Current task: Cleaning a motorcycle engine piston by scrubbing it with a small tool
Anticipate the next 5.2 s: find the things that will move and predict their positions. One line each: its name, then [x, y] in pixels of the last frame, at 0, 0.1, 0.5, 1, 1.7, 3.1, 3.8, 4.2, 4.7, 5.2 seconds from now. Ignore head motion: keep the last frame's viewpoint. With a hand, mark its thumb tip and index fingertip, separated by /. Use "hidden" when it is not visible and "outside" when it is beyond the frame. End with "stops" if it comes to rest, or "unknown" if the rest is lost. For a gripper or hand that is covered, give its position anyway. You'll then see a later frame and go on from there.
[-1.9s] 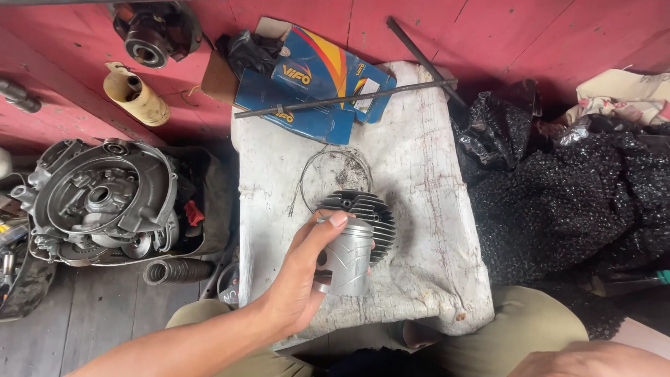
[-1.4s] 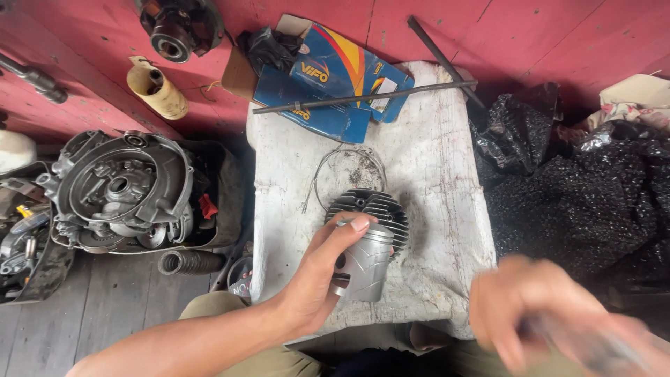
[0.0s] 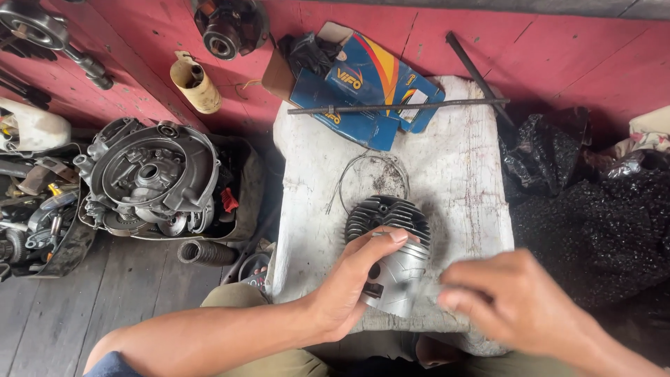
small toothbrush-like scrubbing brush: [450, 287] [456, 265] [439, 301] [450, 277] [448, 294] [448, 291] [453, 270] [444, 301] [442, 301] [445, 286]
right hand: [441, 297]/[459, 306] [451, 270]/[455, 282] [432, 314]/[450, 318] [443, 286]/[455, 299] [437, 307]/[455, 313] [439, 301]/[461, 312] [445, 280]/[462, 296] [433, 310]/[456, 320] [434, 312]/[456, 320] [437, 297]/[456, 312]

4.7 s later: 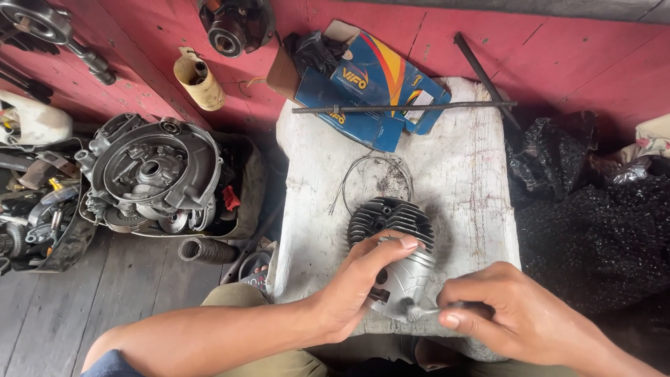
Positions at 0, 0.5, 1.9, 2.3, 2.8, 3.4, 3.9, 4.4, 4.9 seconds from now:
small toothbrush-like scrubbing brush: [448, 307] [452, 292] [454, 279] [455, 292] [447, 313] [454, 294] [447, 313] [454, 286] [466, 264]
right hand: [440, 319]/[462, 327] [443, 303]/[462, 318] [447, 290]/[474, 307] [448, 301]/[464, 316] [436, 323]/[464, 331] [446, 304]/[464, 319] [435, 324]/[464, 334] [446, 297]/[480, 310] [459, 273]/[464, 288]

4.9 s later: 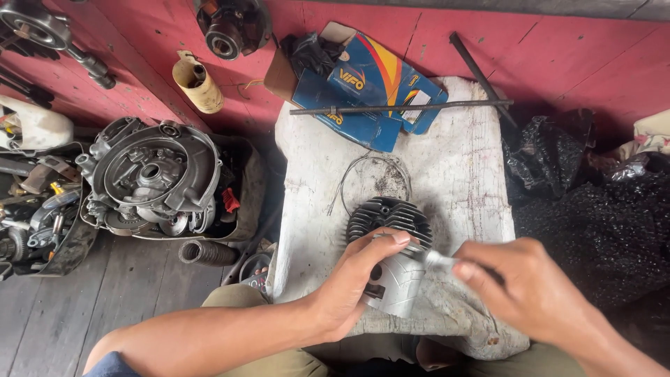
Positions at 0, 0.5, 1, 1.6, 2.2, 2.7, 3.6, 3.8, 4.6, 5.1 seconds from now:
small toothbrush-like scrubbing brush: [461, 262] [457, 272] [450, 293] [458, 268] [457, 270] [459, 266] [453, 277] [459, 266] [457, 269] [455, 273]
right hand: [454, 270]/[459, 286] [448, 280]/[467, 299] [441, 302]/[461, 317] [452, 277]/[464, 294] [448, 277]/[464, 295] [456, 273]/[465, 287] [444, 287]/[465, 302] [456, 275]/[464, 289] [452, 278]/[465, 295] [448, 283]/[466, 297]

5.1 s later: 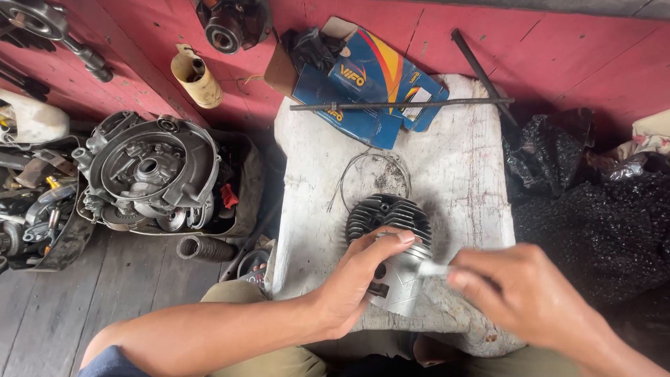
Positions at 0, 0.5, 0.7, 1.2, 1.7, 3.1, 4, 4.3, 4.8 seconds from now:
small toothbrush-like scrubbing brush: [455, 270] [446, 293] [442, 301] [447, 289] [446, 290] [440, 302] [452, 275] [453, 275] [445, 295]
right hand: [448, 280]/[466, 294] [438, 302]/[458, 314] [433, 309]/[461, 319] [437, 299]/[461, 313] [437, 300]/[461, 312] [431, 312]/[458, 320] [446, 285]/[459, 296] [447, 285]/[455, 294] [436, 302]/[456, 312]

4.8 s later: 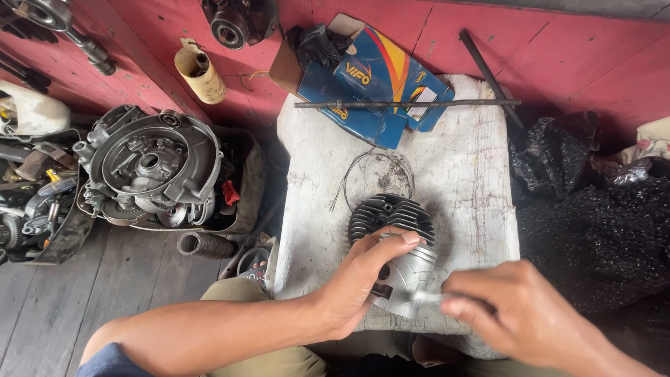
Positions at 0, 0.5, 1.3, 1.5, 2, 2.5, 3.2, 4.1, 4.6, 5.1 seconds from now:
small toothbrush-like scrubbing brush: [451, 297] [446, 306] [448, 304] [454, 288] [457, 282] [460, 275] [458, 282] [465, 270] [459, 285] [449, 301]
right hand: [442, 305]/[461, 315] [435, 315]/[460, 324] [440, 313]/[457, 321] [447, 299]/[460, 307] [452, 292]/[453, 300] [456, 285]/[458, 295] [452, 293]/[461, 301] [460, 279]/[461, 288] [452, 295]/[461, 301] [441, 311]/[454, 317]

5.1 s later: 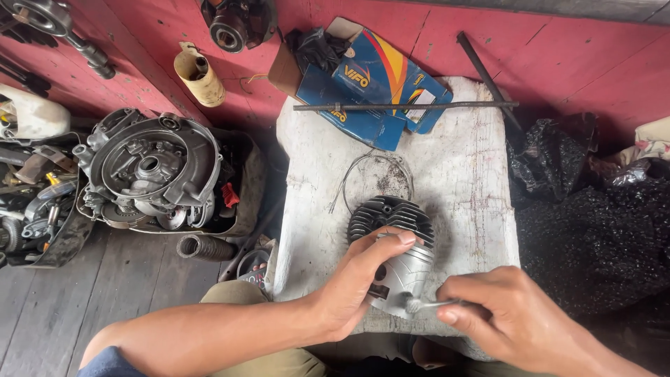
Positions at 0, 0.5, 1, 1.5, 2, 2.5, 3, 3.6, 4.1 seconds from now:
small toothbrush-like scrubbing brush: [447, 303] [449, 295] [459, 275] [459, 279] [457, 281] [452, 291] [449, 298] [446, 310] [447, 300]
right hand: [439, 312]/[452, 318] [439, 305]/[459, 316] [453, 284]/[460, 295] [451, 289]/[457, 298] [452, 291]/[454, 299] [446, 299]/[454, 307] [439, 308]/[452, 315] [436, 322]/[457, 329] [439, 311]/[459, 320]

